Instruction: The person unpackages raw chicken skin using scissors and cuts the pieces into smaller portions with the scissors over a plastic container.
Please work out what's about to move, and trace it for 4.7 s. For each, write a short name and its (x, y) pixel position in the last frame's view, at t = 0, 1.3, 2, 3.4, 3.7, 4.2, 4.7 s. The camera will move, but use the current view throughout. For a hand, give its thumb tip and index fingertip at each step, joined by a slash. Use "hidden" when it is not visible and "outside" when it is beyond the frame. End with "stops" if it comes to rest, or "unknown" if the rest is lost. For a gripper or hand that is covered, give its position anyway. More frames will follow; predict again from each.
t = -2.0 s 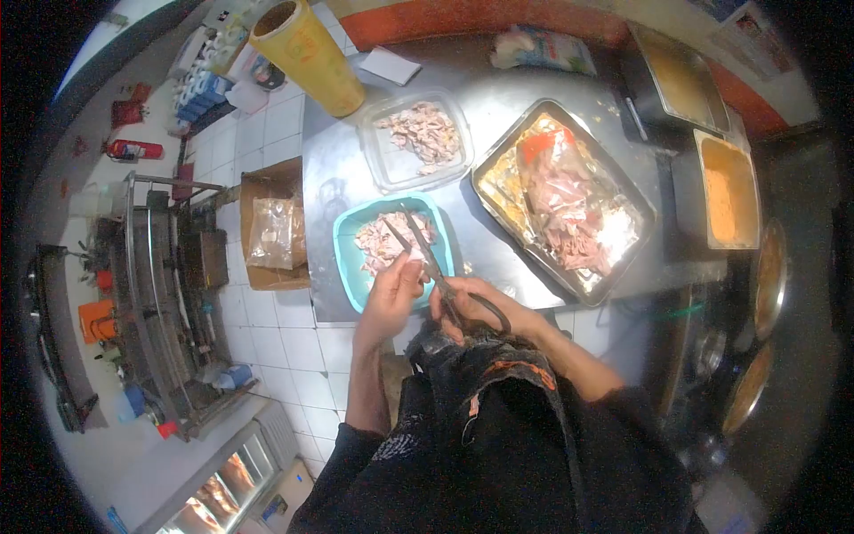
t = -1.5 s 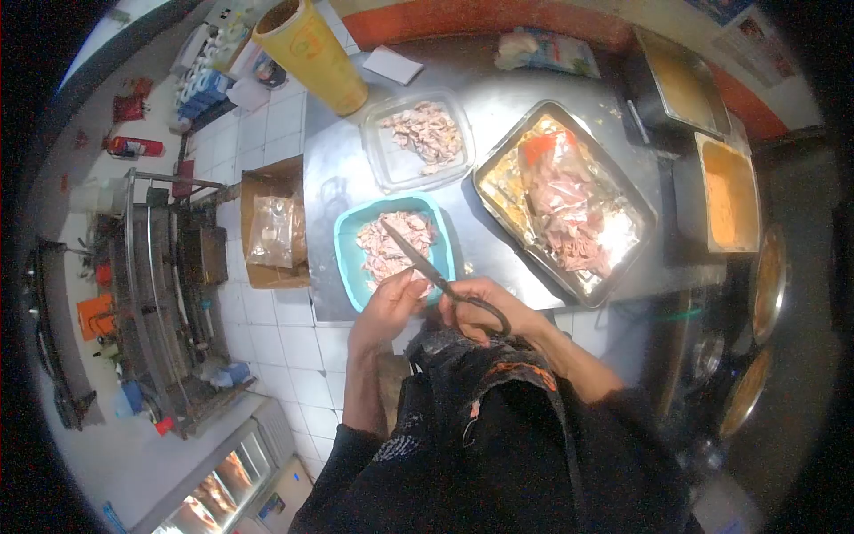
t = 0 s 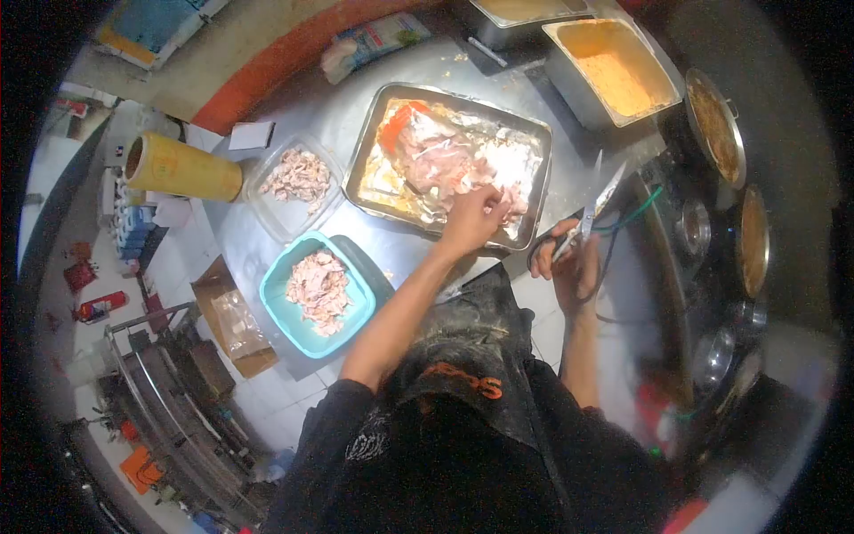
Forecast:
black-handled scissors: (582, 230) (516, 201) (514, 194) (300, 206) (263, 251) (366, 292) (329, 303)
raw chicken skin piece: (502, 206) (475, 196) (473, 200) (317, 278) (281, 286) (282, 293) (297, 297)
left hand: (506, 207)/(500, 204) (462, 176)/(471, 176) (466, 180)/(474, 194) (318, 287)/(319, 274) (289, 290)/(291, 260) (266, 291)/(294, 293) (286, 293)/(307, 298)
right hand: (597, 235)/(555, 233) (485, 215)/(497, 202) (482, 196)/(500, 177) (285, 275)/(291, 238) (269, 292)/(272, 269) (346, 290)/(356, 299) (330, 318)/(343, 326)

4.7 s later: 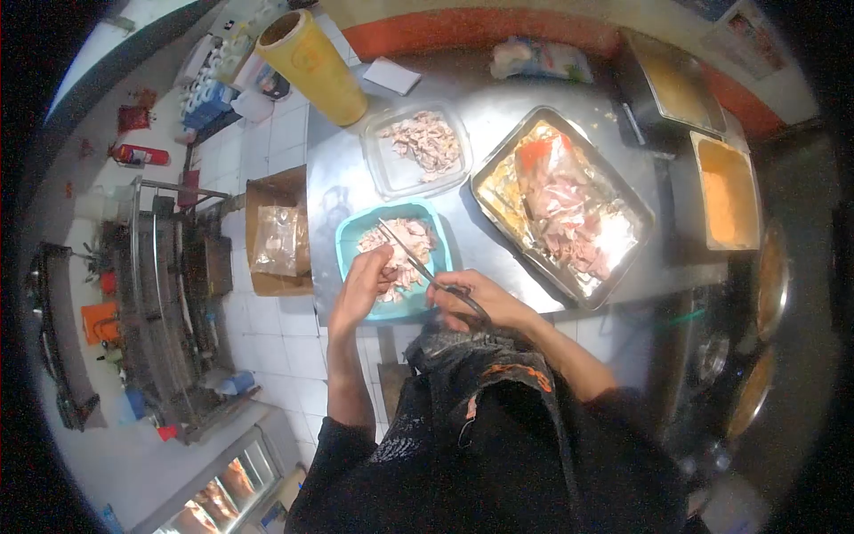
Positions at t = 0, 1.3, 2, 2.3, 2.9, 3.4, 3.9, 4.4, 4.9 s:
black-handled scissors: (434, 280) (431, 288) (445, 266) (456, 272) (463, 282) (442, 291) stops
raw chicken skin piece: (395, 256) (400, 277) (411, 285) (394, 262) (387, 256) (393, 253) (387, 258) (395, 260) (408, 279)
left hand: (388, 248)/(401, 262) (397, 260)/(410, 271) (416, 281)/(410, 298) (403, 263)/(389, 262) (393, 258)/(379, 239) (396, 252)/(393, 232) (394, 261)/(368, 219) (395, 260)/(410, 260) (402, 265)/(410, 282)
right hand: (432, 295)/(432, 307) (434, 300)/(440, 322) (439, 276)/(441, 296) (456, 282)/(456, 302) (463, 293)/(459, 312) (440, 313)/(442, 320) (429, 308)/(439, 317) (437, 317)/(444, 328) (437, 313)/(441, 327)

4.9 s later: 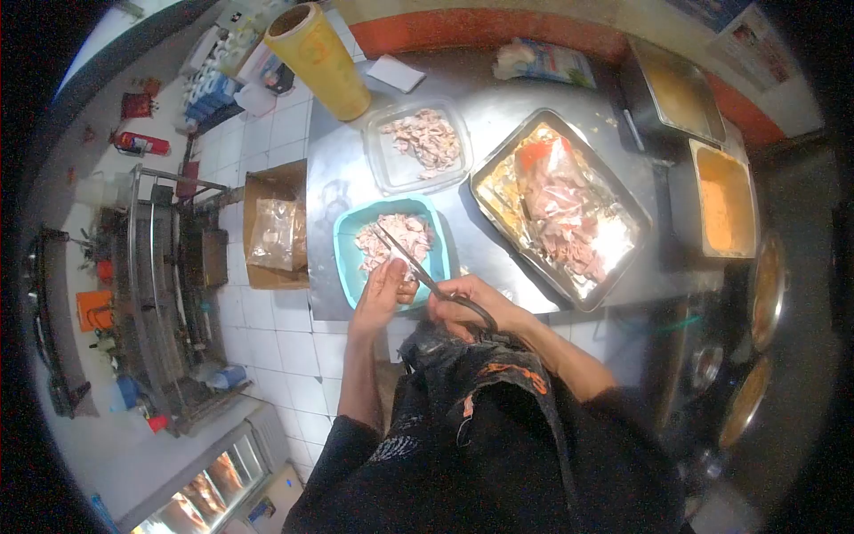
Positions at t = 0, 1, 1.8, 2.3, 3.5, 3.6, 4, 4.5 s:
black-handled scissors: (432, 286) (466, 258) (442, 291) (439, 293) (442, 283) (441, 281) (442, 278) (435, 285)
raw chicken skin piece: (404, 272) (401, 259) (396, 244) (387, 246) (408, 258) (408, 257) (412, 268) (411, 284)
left hand: (400, 258)/(406, 276) (412, 270)/(399, 259) (398, 245)/(400, 217) (395, 259)/(385, 223) (409, 256)/(422, 249) (406, 254)/(418, 243) (409, 257)/(423, 267) (403, 273)/(418, 280)
right hand: (433, 306)/(436, 321) (470, 264)/(454, 286) (440, 313)/(444, 321) (437, 316)/(444, 323) (449, 297)/(446, 320) (450, 303)/(445, 322) (450, 304)/(446, 316) (439, 311)/(437, 317)

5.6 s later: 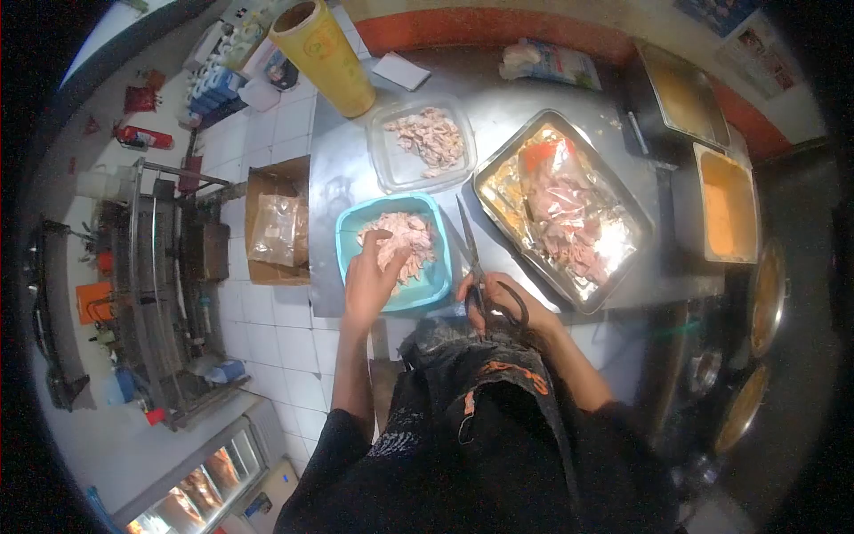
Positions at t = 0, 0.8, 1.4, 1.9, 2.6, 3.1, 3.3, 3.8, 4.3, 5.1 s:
black-handled scissors: (476, 270) (438, 285) (440, 287) (438, 291) (481, 252) (444, 289) (442, 287) (440, 289) (441, 286) (448, 296)
raw chicken skin piece: (388, 250) (387, 242) (402, 253) (409, 272) (388, 252) (396, 232) (399, 245) (393, 253) (409, 262) (421, 289)
left hand: (398, 251)/(389, 234) (404, 251)/(383, 209) (406, 250)/(411, 259) (404, 262)/(417, 266) (397, 257)/(381, 232) (396, 234)/(397, 214) (413, 254)/(396, 210) (407, 259)/(393, 218) (410, 258)/(417, 274) (423, 285)/(427, 301)
right hand: (482, 282)/(463, 300) (437, 310)/(437, 317) (446, 317)/(443, 323) (444, 317)/(441, 328) (486, 261)/(469, 284) (448, 307)/(443, 320) (441, 305)/(439, 317) (440, 316)/(441, 322) (450, 312)/(443, 326) (485, 307)/(454, 338)

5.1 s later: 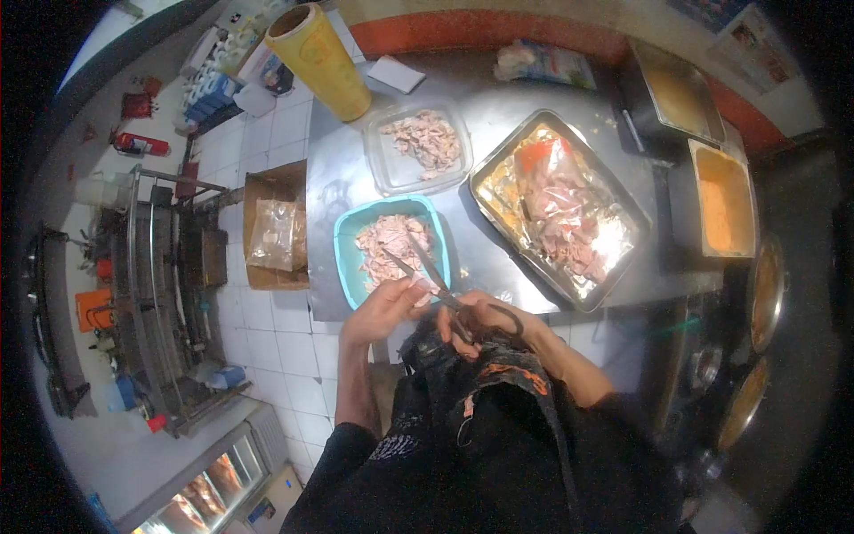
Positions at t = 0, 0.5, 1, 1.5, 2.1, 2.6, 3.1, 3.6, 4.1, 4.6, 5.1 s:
black-handled scissors: (447, 296) (444, 300) (448, 290) (526, 270) (653, 281) (678, 331) (661, 303) (651, 285) (623, 255) (579, 213) (466, 285)
raw chicken skin piece: (420, 290) (420, 291) (410, 280) (377, 249) hidden hidden hidden hidden hidden hidden hidden
raw chicken skin piece: hidden hidden hidden hidden hidden (594, 261) (606, 254) (618, 264) (560, 265) (509, 254) (413, 233)
left hand: (422, 286)/(427, 302) (416, 288)/(422, 302) (401, 282)/(406, 291) (375, 257)/(361, 233) (493, 239)/(492, 221) (600, 268)/(589, 259) (609, 250)/(606, 237) (622, 264)/(633, 241) (539, 275)/(554, 252) (494, 258)/(491, 263) (429, 238)/(428, 236)
right hand: (484, 306)/(454, 338) (455, 328)/(450, 341) (471, 317)/(454, 334) (544, 298)/(507, 309) (679, 310)/(619, 282) (689, 356)/(655, 323) (663, 312)/(634, 296) (628, 272)/(638, 266) (581, 270)/(596, 254) (535, 241)/(547, 218) (471, 306)/(457, 313)

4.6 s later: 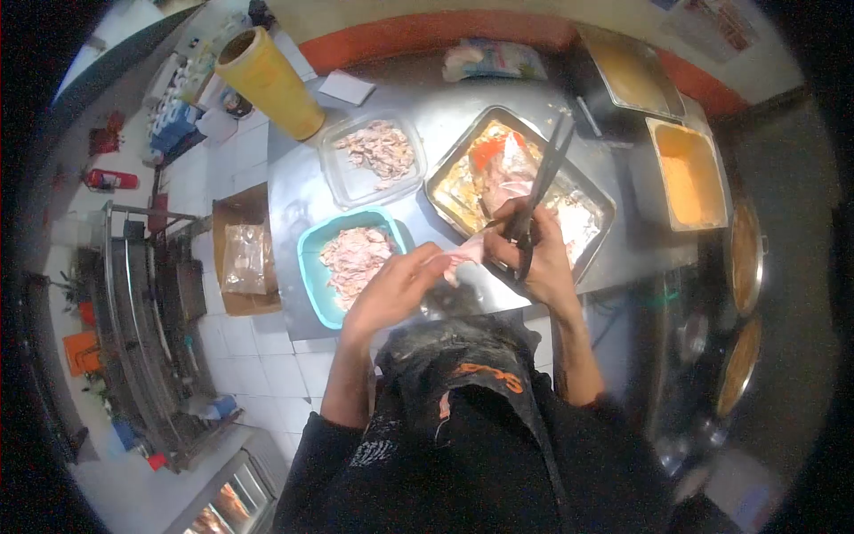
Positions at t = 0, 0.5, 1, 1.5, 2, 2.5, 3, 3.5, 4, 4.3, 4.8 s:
black-handled scissors: (530, 206) (425, 290) (417, 293) (402, 295) (389, 290) (392, 291) (403, 296) (435, 285) (411, 298) stops
raw chicken skin piece: (463, 255) (367, 245) (358, 240) (362, 250) (352, 256) (363, 274) (365, 292) (350, 259) (358, 257) (359, 258) (370, 264)
left hand: (448, 261)/(447, 266) (383, 248)/(382, 246) (366, 238)/(362, 228) (348, 237)/(343, 210) (349, 256)/(357, 233) (360, 263)/(375, 284) (366, 291)/(377, 302) (350, 265)/(345, 244) (368, 271)/(351, 229) (370, 272)/(347, 227) (367, 272)/(366, 278)
right hand: (487, 239)/(498, 215) (431, 311)/(421, 319) (426, 312)/(416, 327) (410, 302)/(400, 327) (397, 313)/(399, 329) (399, 305)/(395, 327) (423, 315)/(399, 334) (439, 296)/(418, 306) (411, 323)/(403, 319) (404, 323)/(406, 314) (405, 318)/(397, 318)

